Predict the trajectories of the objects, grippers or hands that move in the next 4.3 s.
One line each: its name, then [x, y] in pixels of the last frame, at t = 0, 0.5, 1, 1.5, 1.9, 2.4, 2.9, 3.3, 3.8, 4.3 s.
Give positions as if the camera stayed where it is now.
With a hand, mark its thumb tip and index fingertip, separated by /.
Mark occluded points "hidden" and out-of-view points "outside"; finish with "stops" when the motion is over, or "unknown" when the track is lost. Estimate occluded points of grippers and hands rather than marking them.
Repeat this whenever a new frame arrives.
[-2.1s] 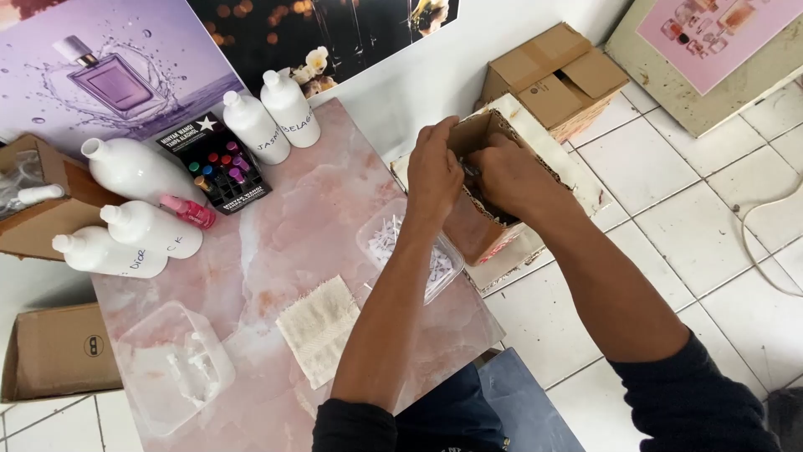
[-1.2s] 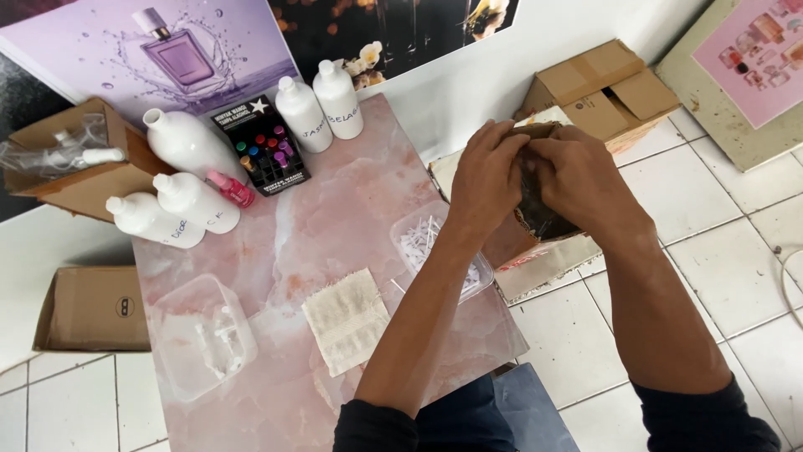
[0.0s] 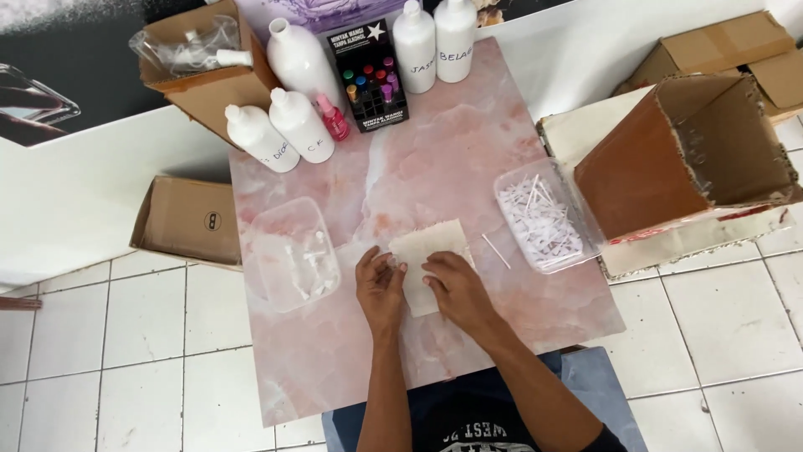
cream cloth: [430, 257] [438, 255] [419, 251] [412, 259] [417, 262] [412, 271] [409, 266] [416, 261] [438, 278] [430, 275]
left hand: [404, 264]/[391, 256] [399, 273]/[386, 258] [410, 274]/[400, 258] [406, 269]/[393, 253] [397, 265]/[381, 242] [409, 269]/[407, 259] [397, 266]/[402, 254] [404, 266]/[397, 251] [407, 271]/[400, 259] [405, 270]/[393, 258]
right hand: [425, 275]/[422, 267] [420, 265]/[419, 261] [408, 264]/[402, 254] [411, 262]/[412, 262] [430, 254]/[422, 254] [410, 257]/[410, 257] [408, 257]/[399, 260] [415, 249]/[413, 245] [445, 246]/[432, 243] [443, 252]/[432, 258]

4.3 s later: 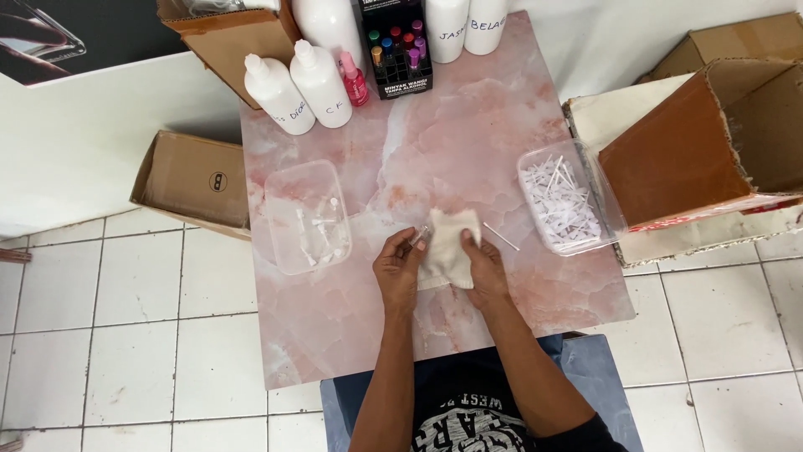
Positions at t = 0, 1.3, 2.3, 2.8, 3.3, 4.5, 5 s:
small clear glass bottle: [420, 235] [416, 247] [415, 249] hidden hidden [421, 255] [416, 245]
cream cloth: [448, 250] [432, 258] [434, 259] [437, 261] [429, 267] [437, 257] [437, 262]
left hand: [425, 242]/[413, 229] [421, 248]/[413, 235] [424, 253]/[414, 232] [427, 252]/[422, 238] [418, 247]/[419, 241] [432, 259]/[423, 245] [420, 252]/[411, 236]
right hand: [464, 228]/[451, 233] [430, 247]/[429, 242] [426, 248]/[429, 245] [429, 248]/[429, 237] [423, 253]/[424, 249] [423, 250]/[425, 249] [457, 233]/[439, 239]

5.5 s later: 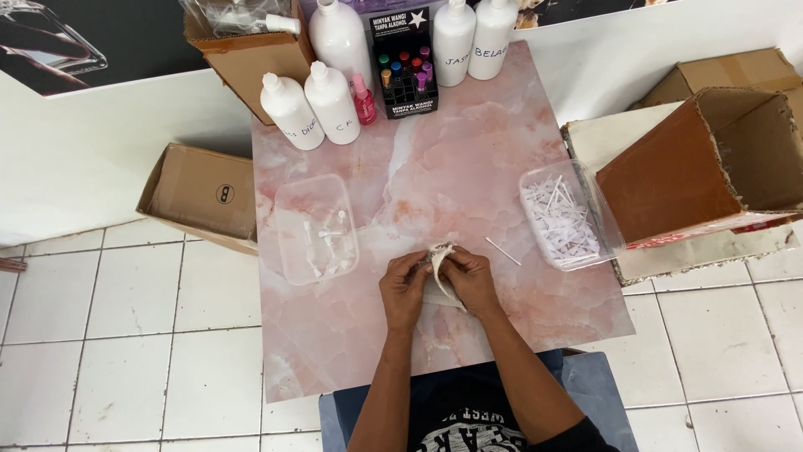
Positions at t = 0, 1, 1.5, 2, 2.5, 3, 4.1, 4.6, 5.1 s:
cream cloth: [439, 270] [433, 275] [441, 259] [441, 243] [413, 252] [419, 242] [423, 246] [425, 244] [429, 242]
left hand: [433, 266]/[426, 252] [423, 258]/[416, 245] [427, 243]/[420, 231] [434, 225]/[429, 212] [411, 228]/[405, 213] [418, 227]/[412, 217] stops
right hand: [435, 260]/[431, 252] [433, 263]/[431, 254] [428, 245]/[434, 235] [430, 218]/[429, 221] [422, 201]/[418, 206] [419, 220]/[417, 210] [424, 227]/[425, 221] stops

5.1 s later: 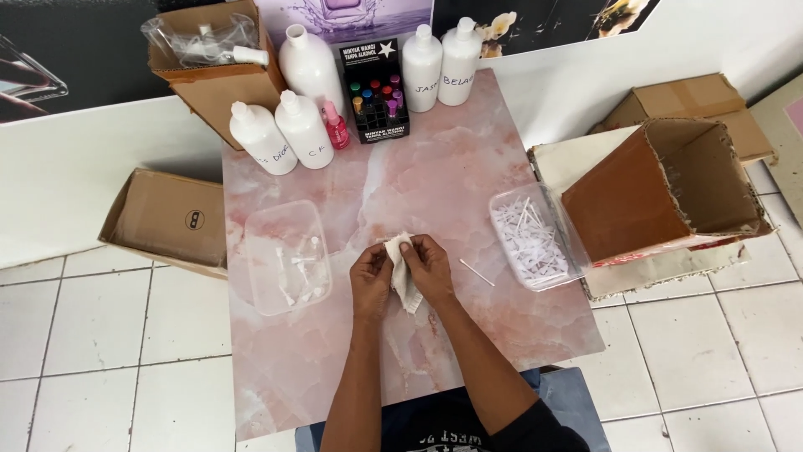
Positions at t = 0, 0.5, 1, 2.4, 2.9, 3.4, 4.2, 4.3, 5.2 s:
cream cloth: [403, 270] [402, 270] [400, 268] [405, 269] [397, 253] stops
white cotton swab: [477, 272] [477, 272] [477, 272] [477, 272] [477, 272] [473, 269] [411, 263] [411, 263] [401, 266]
left hand: [396, 252]/[391, 243] [395, 255]/[388, 240] [407, 256]/[399, 244] [398, 254]/[391, 240] [387, 260]/[374, 246] [391, 262]/[385, 246] [386, 265]/[391, 247] [386, 264]/[392, 248] [397, 267]/[382, 247]
right hand: [402, 245]/[401, 244] [403, 248]/[406, 247] [401, 253]/[403, 240] [408, 246]/[404, 239] [393, 264]/[386, 258] [470, 286]/[479, 268] [421, 263]/[419, 266] [419, 262]/[418, 265] [413, 268]/[409, 266]

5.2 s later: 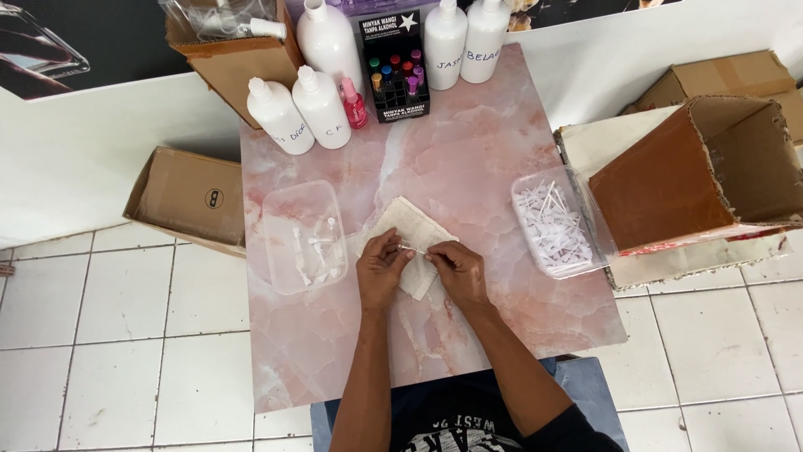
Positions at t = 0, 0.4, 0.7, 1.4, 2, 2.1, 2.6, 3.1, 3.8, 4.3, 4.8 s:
small clear glass bottle: [398, 246] [405, 247] [406, 250] [412, 249] [414, 247] [413, 246] [412, 243] [414, 249] [409, 246] [410, 244] [403, 245]

